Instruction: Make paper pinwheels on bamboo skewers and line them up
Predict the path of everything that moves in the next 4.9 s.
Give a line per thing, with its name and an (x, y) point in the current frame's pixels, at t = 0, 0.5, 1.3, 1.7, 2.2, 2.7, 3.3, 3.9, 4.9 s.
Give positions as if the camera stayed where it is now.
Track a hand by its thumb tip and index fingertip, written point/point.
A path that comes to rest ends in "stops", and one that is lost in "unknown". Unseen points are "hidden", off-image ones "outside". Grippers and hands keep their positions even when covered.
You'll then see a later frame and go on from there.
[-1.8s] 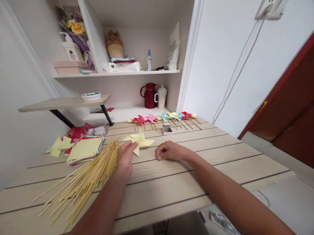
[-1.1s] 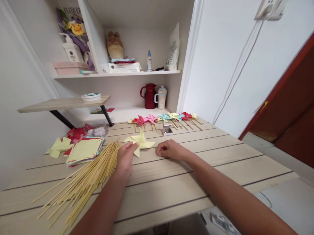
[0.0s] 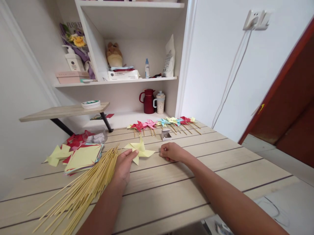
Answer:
right hand: (161, 157)/(164, 157) (162, 154)/(165, 156) (160, 162)/(157, 162) (157, 165)/(155, 165) (157, 161)/(158, 164) (157, 161)/(157, 160) (161, 158)/(158, 159) (158, 161)/(158, 163) (158, 166)/(156, 163)

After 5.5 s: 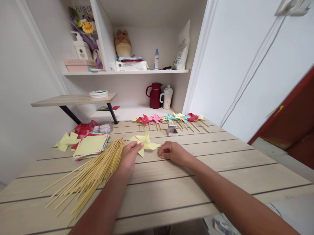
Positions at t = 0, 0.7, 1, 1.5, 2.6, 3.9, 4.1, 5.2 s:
pale yellow paper pinwheel: (145, 144) (145, 144) (145, 144) (145, 143) (144, 143) (153, 141) stops
left hand: (146, 143)/(145, 143) (145, 144)/(145, 143) (145, 144)/(145, 143) (145, 143)/(144, 143) (145, 143)/(144, 144) (151, 143)/(150, 146) (151, 143)/(151, 146) (151, 143)/(150, 142)
right hand: (163, 157)/(160, 157) (165, 157)/(162, 159) (165, 157)/(161, 159) (163, 159)/(161, 159) (162, 144)/(162, 145) (156, 144)/(157, 147) (156, 144)/(157, 147) (157, 142)/(157, 145)

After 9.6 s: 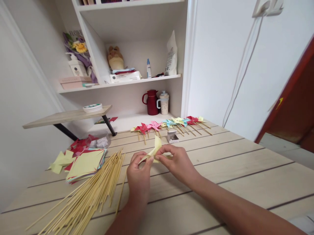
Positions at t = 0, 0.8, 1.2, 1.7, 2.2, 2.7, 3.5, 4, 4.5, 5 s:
right hand: (158, 156)/(158, 158) (157, 154)/(157, 157) (157, 155)/(157, 157) (157, 155)/(159, 159) (157, 155)/(158, 157) (156, 155)/(156, 156) (155, 156)/(162, 133) (154, 157)/(153, 155) stops

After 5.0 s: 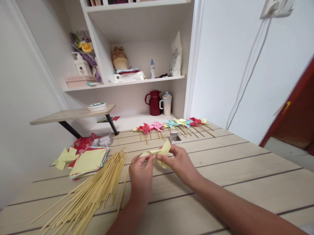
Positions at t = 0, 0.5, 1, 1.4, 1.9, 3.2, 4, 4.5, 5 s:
pale yellow paper pinwheel: (159, 152) (161, 159) (160, 156) (161, 158) (157, 154) (161, 157) (162, 157) (158, 156) (162, 151)
left hand: (153, 156)/(153, 156) (152, 157)/(157, 155) (153, 157)/(158, 156) (150, 158)/(158, 158) (151, 155)/(154, 154) (157, 156)/(158, 157) (155, 157)/(158, 159) (158, 156)/(155, 150) (156, 154)/(151, 146)
right hand: (159, 156)/(158, 154) (161, 158)/(161, 157) (161, 157)/(161, 156) (164, 160)/(162, 159) (160, 155)/(159, 155) (160, 157)/(165, 158) (158, 157)/(162, 158) (157, 156)/(164, 161) (161, 151)/(164, 151)

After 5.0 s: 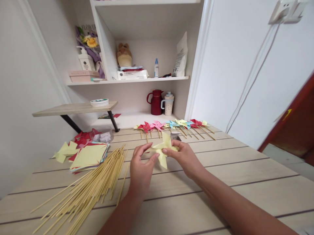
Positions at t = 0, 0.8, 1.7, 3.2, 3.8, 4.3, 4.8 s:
pale yellow paper pinwheel: (163, 149) (162, 153) (161, 164) (160, 149) (162, 150) (159, 151) (160, 164)
left hand: (157, 152)/(152, 144) (157, 154)/(158, 155) (153, 159)/(158, 153) (156, 152)/(157, 152) (159, 154)/(160, 155) (160, 154)/(160, 155) (156, 159)/(159, 153)
right hand: (163, 150)/(165, 150) (161, 153)/(166, 157) (172, 155)/(166, 158) (164, 153)/(162, 142) (163, 152)/(164, 154) (162, 151)/(164, 154) (173, 158)/(164, 160)

